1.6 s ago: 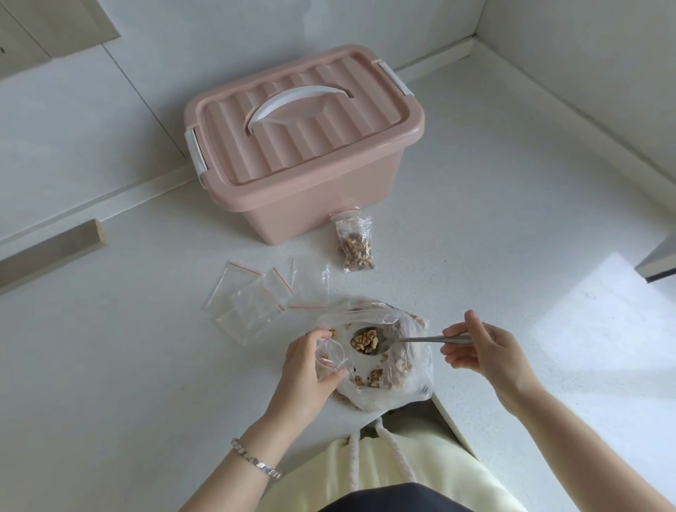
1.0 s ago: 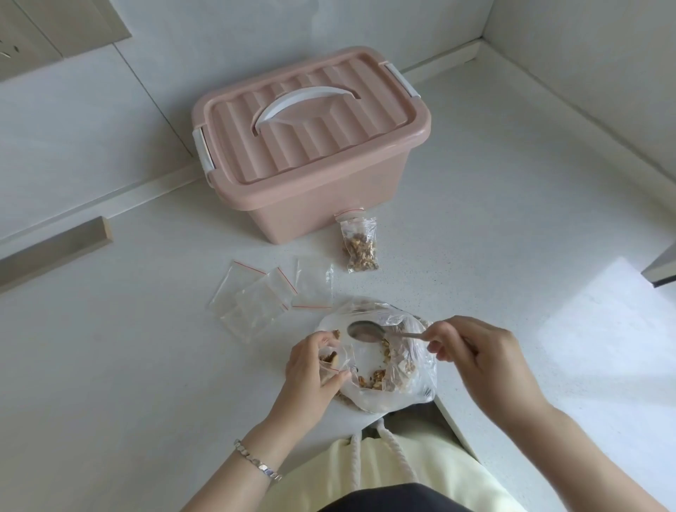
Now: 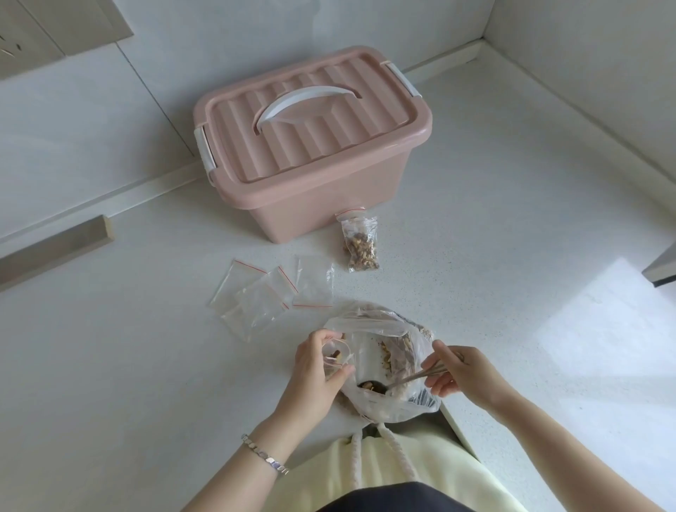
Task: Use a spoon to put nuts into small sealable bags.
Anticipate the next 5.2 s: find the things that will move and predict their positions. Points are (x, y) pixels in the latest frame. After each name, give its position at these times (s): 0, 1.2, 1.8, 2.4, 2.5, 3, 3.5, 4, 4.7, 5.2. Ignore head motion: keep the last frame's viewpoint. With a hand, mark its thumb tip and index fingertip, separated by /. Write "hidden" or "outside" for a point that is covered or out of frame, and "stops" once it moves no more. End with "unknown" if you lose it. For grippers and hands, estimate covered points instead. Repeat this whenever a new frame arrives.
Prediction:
metal spoon: (406, 380) (400, 321) (407, 352) (407, 339) (404, 338) (391, 373) (402, 371) (412, 348) (348, 363) (388, 356)
small clear zip bag: (336, 357) (324, 355) (289, 357) (294, 356) (296, 355) (297, 359) (298, 366) (302, 367) (303, 368) (296, 368)
left hand: (350, 364)/(341, 337) (344, 362)/(332, 337) (298, 373)/(286, 378) (308, 373)/(290, 376) (315, 368)/(295, 369) (321, 369)/(291, 329) (330, 380)/(308, 349) (332, 377)/(312, 353) (333, 369)/(318, 353) (324, 369)/(305, 361)
right hand: (432, 343)/(422, 372) (454, 305)/(430, 328) (440, 328)/(427, 354) (438, 335)/(425, 353) (434, 335)/(420, 351) (413, 351)/(401, 373) (444, 346)/(426, 369) (467, 318)/(443, 344) (377, 357)/(368, 374) (433, 329)/(407, 356)

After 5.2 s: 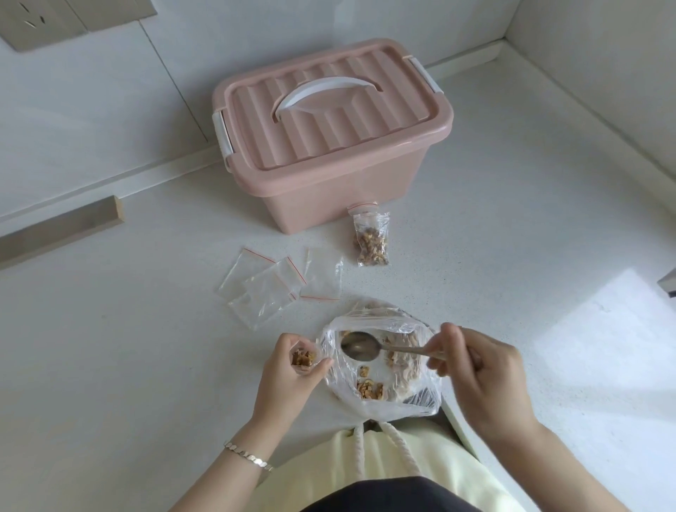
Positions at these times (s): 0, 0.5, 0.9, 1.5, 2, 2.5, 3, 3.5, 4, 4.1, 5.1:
metal spoon: (401, 349) (401, 379) (417, 370) (370, 350) (442, 342) (454, 336) (468, 313) (445, 313) hidden hidden (483, 350)
large plastic bag of nuts: (380, 361) (380, 361) (380, 361) (380, 361) (380, 361) (380, 361) (386, 362) (378, 360) (400, 329) (404, 329) (392, 322)
small clear zip bag: (303, 358) (311, 361) (311, 356) (318, 359) (323, 276) (374, 235) (366, 251) stops
left hand: (330, 361)/(312, 352) (336, 364)/(320, 355) (338, 359)/(321, 350) (345, 363)/(327, 350) (347, 275)/(321, 270) (391, 241)/(359, 213) (357, 360)/(318, 340) (321, 333)/(319, 340) (351, 286)/(357, 264) (345, 280)/(350, 285) (357, 268)/(363, 274)
right hand: (450, 326)/(420, 351) (427, 350)/(417, 377) (465, 339)/(446, 366) (398, 340)/(388, 362) (496, 313)/(459, 329) (485, 306)/(471, 338) (474, 263)/(467, 310) (351, 318)/(349, 300) (435, 292)/(435, 286) (446, 294)/(445, 290) (414, 295)/(433, 299)

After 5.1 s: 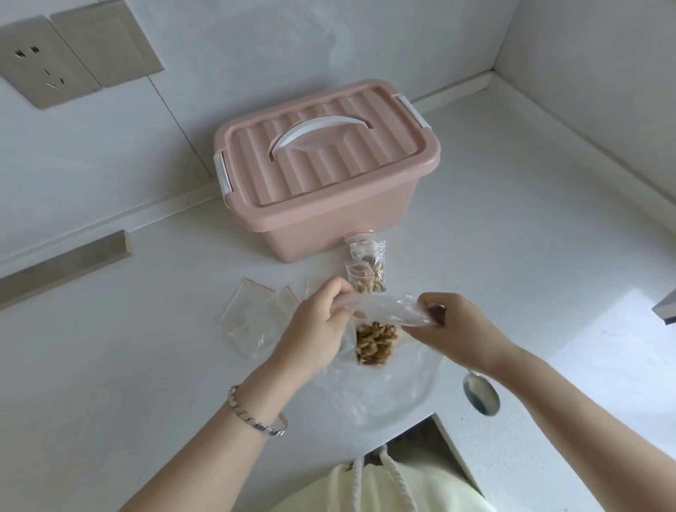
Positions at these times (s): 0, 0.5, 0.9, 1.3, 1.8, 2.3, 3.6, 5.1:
metal spoon: (475, 382) (472, 381) (478, 380) (498, 370) (479, 388) (459, 329) (444, 323) (455, 413)
large plastic bag of nuts: (380, 356) (371, 357) (383, 345) (383, 347) (373, 364) (360, 367) (371, 365) (371, 365)
small clear zip bag: (268, 315) (268, 315) (268, 315) (268, 315) (268, 315) (268, 315) (274, 312) (385, 325)
left hand: (349, 300)/(354, 306) (370, 306)/(361, 299) (370, 317)/(363, 288) (328, 336)/(332, 345) (335, 341)/(326, 321) (323, 353)/(320, 347) (277, 325)/(265, 307) (390, 322)/(402, 334)
right hand: (407, 326)/(424, 330) (405, 316)/(424, 329) (431, 300)/(422, 279) (434, 312)/(430, 300) (431, 339)/(425, 325) (426, 378)/(385, 363) (409, 330)/(405, 319) (395, 325)/(380, 331)

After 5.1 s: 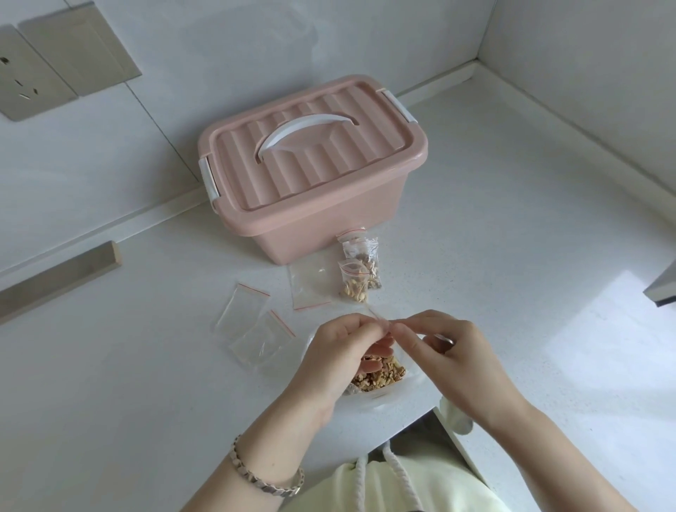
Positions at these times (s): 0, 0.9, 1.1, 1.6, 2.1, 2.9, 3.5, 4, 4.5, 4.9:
metal spoon: (454, 410) (456, 412) (451, 402) (444, 348) (435, 359) (472, 367) (434, 372) (422, 379) (418, 380) (409, 364)
small clear zip bag: (380, 325) (391, 352) (390, 353) (382, 341) (370, 362) (341, 366) (332, 387) (339, 394) (328, 388) (330, 388)
left hand: (385, 321)/(398, 333) (392, 338)/(402, 364) (386, 343)/(394, 368) (375, 355)/(363, 364) (406, 390)/(377, 317) (365, 381)/(345, 345) (352, 406)/(333, 355) (363, 409)/(346, 366) (349, 400)/(335, 364) (356, 399)/(341, 358)
right hand: (390, 325)/(376, 332) (392, 343)/(387, 356) (388, 342)/(385, 361) (403, 348)/(406, 362) (386, 363)/(390, 379) (473, 298)/(462, 358) (452, 356)/(439, 379) (448, 362)/(430, 380) (454, 361)/(428, 379) (441, 326)/(419, 359)

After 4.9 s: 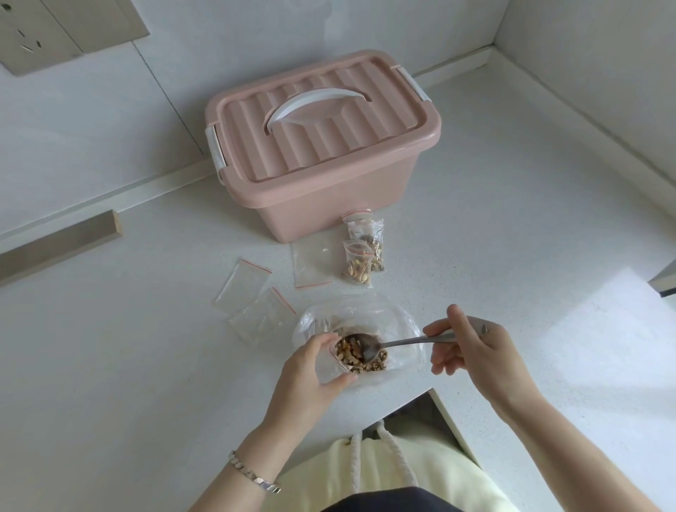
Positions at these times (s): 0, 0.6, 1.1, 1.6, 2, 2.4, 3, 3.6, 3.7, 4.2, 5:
metal spoon: (412, 341) (424, 343) (425, 367) (419, 364) (426, 362) (417, 369) (430, 360) (389, 348) (372, 352) (420, 352) (406, 364)
small clear zip bag: (332, 362) (325, 366) (332, 377) (335, 373) (336, 373) (338, 373) (334, 368) (341, 363) (336, 366) (319, 369) (322, 373)
left hand: (356, 375)/(343, 334) (348, 379)/(334, 345) (356, 391)/(342, 359) (357, 384)/(340, 354) (359, 383)/(341, 354) (361, 382)/(343, 353) (357, 381)/(343, 349) (363, 379)/(348, 334) (356, 378)/(340, 333) (344, 381)/(320, 345) (347, 380)/(331, 358)
right hand: (446, 305)/(422, 336) (443, 323)/(432, 350) (457, 344)/(439, 369) (450, 341)/(432, 368) (446, 346)/(434, 373) (433, 351)/(423, 379) (474, 339)/(448, 360) (419, 312)/(400, 349) (395, 328)/(385, 360) (437, 339)/(424, 361) (441, 350)/(418, 365)

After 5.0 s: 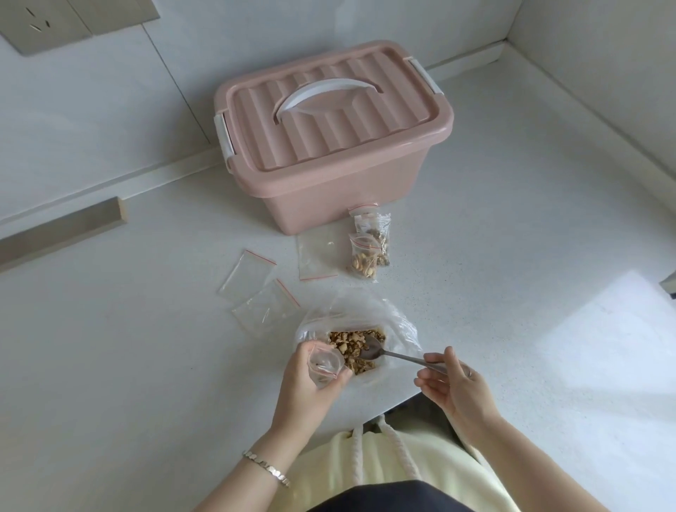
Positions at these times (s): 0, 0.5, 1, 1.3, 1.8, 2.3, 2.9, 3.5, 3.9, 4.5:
metal spoon: (410, 359) (425, 342) (416, 335) (416, 348) (403, 359) (423, 338) (376, 343) (398, 337) (423, 338) (408, 339)
small clear zip bag: (325, 365) (336, 359) (335, 360) (327, 361) (327, 360) (334, 356) (343, 359) (316, 362) (309, 351) (319, 361)
left hand: (350, 373)/(335, 351) (359, 365)/(342, 348) (356, 364)/(341, 346) (349, 370)/(331, 344) (348, 369)/(329, 338) (357, 363)/(341, 342) (362, 362)/(342, 335) (344, 358)/(326, 334) (340, 350)/(319, 328) (349, 369)/(327, 343)
right hand: (446, 346)/(422, 360) (468, 318)/(439, 341) (442, 327)/(429, 349) (441, 334)/(425, 352) (434, 343)/(410, 358) (472, 316)/(441, 339) (394, 324)/(387, 355) (436, 321)/(415, 338) (456, 324)/(432, 347) (437, 326)/(416, 341)

